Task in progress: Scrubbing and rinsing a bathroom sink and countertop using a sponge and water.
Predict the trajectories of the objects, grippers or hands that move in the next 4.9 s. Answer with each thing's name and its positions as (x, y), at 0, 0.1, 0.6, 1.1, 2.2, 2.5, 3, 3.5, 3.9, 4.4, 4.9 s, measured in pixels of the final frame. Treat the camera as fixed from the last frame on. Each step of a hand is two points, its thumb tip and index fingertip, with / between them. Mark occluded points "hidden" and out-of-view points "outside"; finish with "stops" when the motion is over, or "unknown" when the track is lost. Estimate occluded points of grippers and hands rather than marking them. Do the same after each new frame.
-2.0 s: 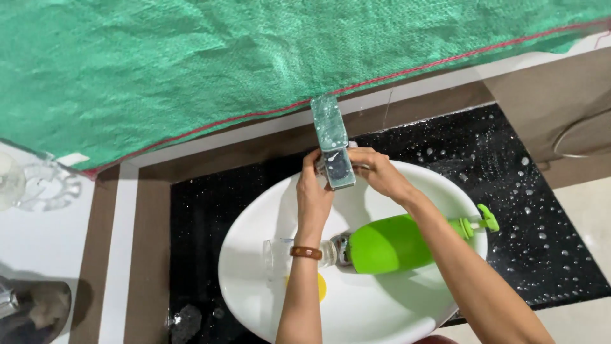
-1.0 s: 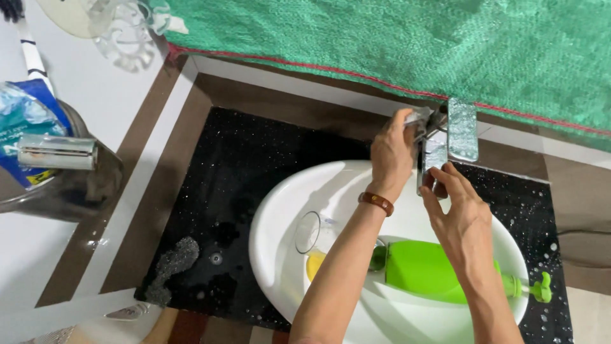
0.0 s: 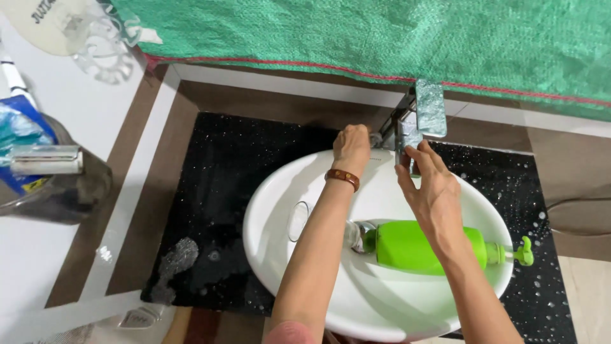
grey cloth: (374, 140) (369, 138) (309, 151) (327, 153) (353, 291) (389, 302) (377, 294) (364, 286) stops
left hand: (359, 139)/(363, 140) (355, 137)/(361, 138) (298, 155)/(307, 152) (320, 159)/(325, 161) (347, 291)/(344, 290) (384, 300)/(386, 283) (316, 290)/(321, 279) (191, 295)/(183, 279) (192, 285)/(179, 265) (231, 275)/(227, 254) (317, 232)/(303, 217)
right hand: (399, 168)/(412, 147) (399, 168)/(411, 148) (404, 162)/(415, 144) (406, 162)/(415, 147) (381, 262)/(384, 238) (396, 293)/(392, 274) (338, 294)/(331, 275) (269, 298)/(256, 287) (258, 303)/(253, 289) (310, 259)/(311, 235) (401, 224)/(407, 201)

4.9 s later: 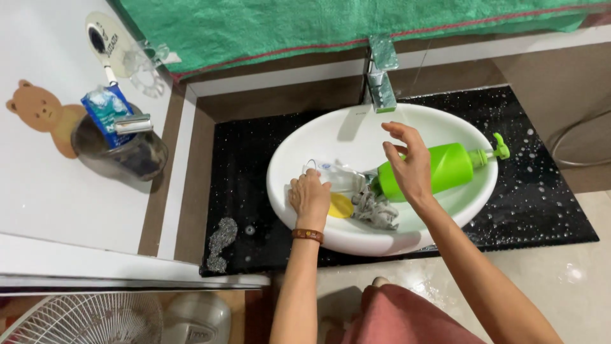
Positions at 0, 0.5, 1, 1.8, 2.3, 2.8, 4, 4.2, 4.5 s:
clear drinking glass: (334, 178) (341, 172) (378, 137) (375, 143) (376, 141) (377, 144) (435, 114) (424, 92) (424, 99)
left hand: (329, 184)/(315, 176) (347, 168)/(342, 164) (386, 144)/(387, 141) (381, 149)/(384, 146) (382, 148)/(385, 143) (382, 152)/(386, 146) (386, 75)/(366, 65) (386, 75)/(366, 68) (370, 69)/(362, 71)
right hand: (385, 145)/(384, 126) (379, 90)/(376, 57) (382, 79)/(372, 62) (379, 68)/(368, 53) (374, 68)/(367, 50) (381, 90)/(373, 65) (416, 124)/(446, 77) (410, 107)/(442, 59) (403, 111)/(429, 67)

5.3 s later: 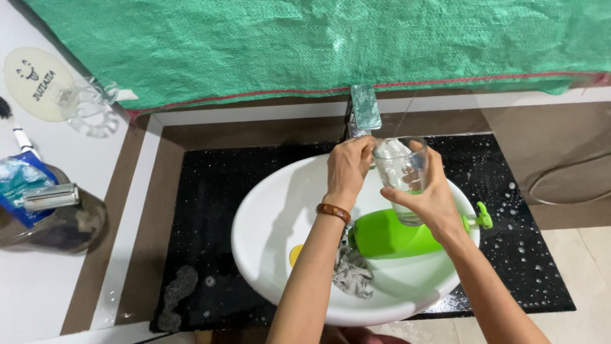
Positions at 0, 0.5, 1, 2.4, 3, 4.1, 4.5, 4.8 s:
clear drinking glass: (404, 179) (345, 195) (288, 217) (437, 176) (421, 126) (444, 169) stops
steel wool scrubber: (179, 290) (179, 290) (185, 279) (386, 103) (385, 88) (372, 139) (375, 140) (377, 147)
left hand: (373, 144)/(375, 138) (308, 176)/(304, 162) (208, 269)/(192, 249) (382, 116)/(387, 98) (380, 101)/(377, 80) (379, 137)/(368, 131) (380, 146)/(368, 136) (383, 156)/(377, 143)
right hand: (384, 196)/(413, 146) (326, 224)/(346, 168) (273, 251)/(285, 189) (417, 198)/(444, 153) (408, 150)/(427, 96) (426, 190)/(448, 141) (426, 190)/(448, 143) (431, 188)/(454, 139)

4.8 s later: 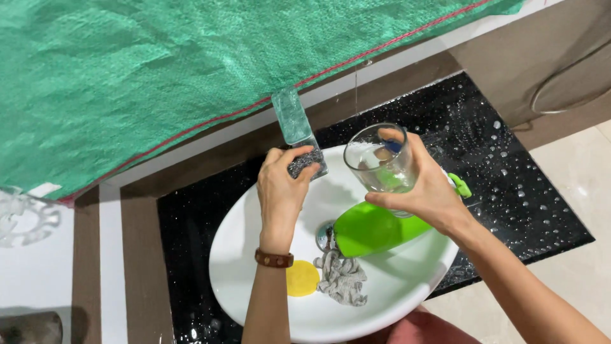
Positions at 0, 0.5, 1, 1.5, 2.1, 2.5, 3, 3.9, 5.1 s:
clear drinking glass: (384, 168) (388, 156) (365, 146) (353, 141) (373, 155) (393, 140) (402, 122) (413, 120) (372, 109)
steel wool scrubber: (304, 164) (264, 140) (258, 129) (276, 145) (311, 146) (340, 156) (301, 121) (300, 129) (266, 108)
left hand: (318, 166)/(309, 152) (269, 129)/(264, 124) (258, 120)/(254, 111) (277, 138)/(268, 127) (317, 148)/(304, 142) (343, 168)/(339, 146) (330, 124)/(317, 116) (336, 139)/(328, 143) (265, 106)/(249, 87)
right hand: (369, 199)/(384, 132) (376, 190)/(389, 123) (357, 178)/(364, 111) (341, 174)/(342, 108) (359, 184)/(372, 118) (376, 171)/(392, 101) (395, 156)/(398, 89) (407, 154)/(406, 87) (359, 140)/(357, 66)

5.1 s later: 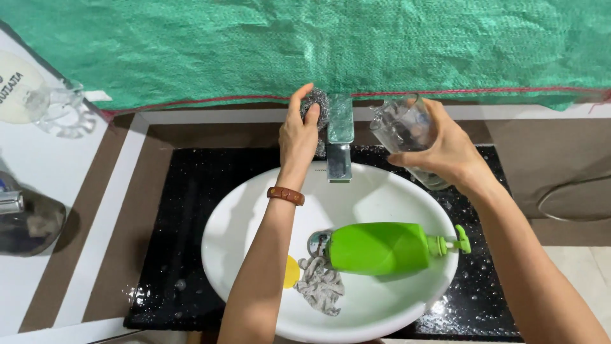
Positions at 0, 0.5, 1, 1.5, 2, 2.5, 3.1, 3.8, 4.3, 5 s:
clear drinking glass: (411, 139) (400, 137) (389, 134) (400, 152) (398, 182) (424, 219) outside outside (530, 326) (568, 330)
steel wool scrubber: (315, 108) (318, 109) (325, 110) (317, 128) (307, 167) (316, 195) (441, 279) (471, 302) (453, 295) (446, 285)
left hand: (316, 105)/(308, 85) (317, 101)/(313, 86) (330, 119)/(324, 98) (320, 137)/(310, 110) (310, 176)/(297, 144) (322, 205)/(314, 173) (453, 290)/(442, 248) (481, 304)/(459, 270) (461, 296)/(438, 264) (450, 284)/(430, 255)
right hand: (392, 161)/(410, 100) (380, 154)/(398, 97) (363, 146)/(396, 101) (379, 162)/(403, 113) (374, 199)/(407, 142) (393, 239)/(447, 180) outside outside (514, 330)/(520, 306) outside/(577, 296)

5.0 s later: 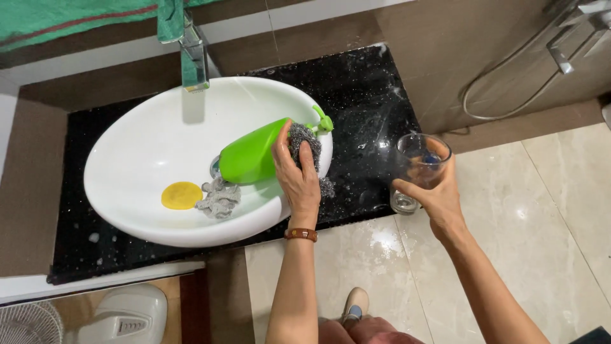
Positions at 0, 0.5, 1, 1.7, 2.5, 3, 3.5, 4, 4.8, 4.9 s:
clear drinking glass: (417, 171) (375, 161) (244, 148) (214, 128) (217, 120) (215, 121) (222, 120) (396, 188) (382, 220) (391, 220)
steel wool scrubber: (305, 146) (293, 149) (166, 130) (179, 29) (172, 15) (178, 22) (188, 34) (284, 127) (325, 210) (324, 206)
chrome faucet lever: (170, 20) (170, 20) (170, 20) outside outside outside (185, 9) stops
left hand: (304, 142)/(289, 122) (291, 143)/(276, 118) (172, 106)/(159, 104) (195, 31)/(182, 17) (191, 11)/(178, 2) (195, 22)/(181, 7) (206, 36)/(188, 11) (299, 133)/(270, 97) (332, 214)/(318, 198) (332, 211)/(320, 195)
right hand: (395, 187)/(427, 143) (351, 183)/(386, 123) (219, 173)/(253, 110) (188, 133)/(233, 104) (193, 121)/(238, 96) (190, 123)/(239, 98) (190, 135)/(247, 92) (366, 205)/(414, 155) (365, 234)/(386, 193) (373, 229)/(396, 191)

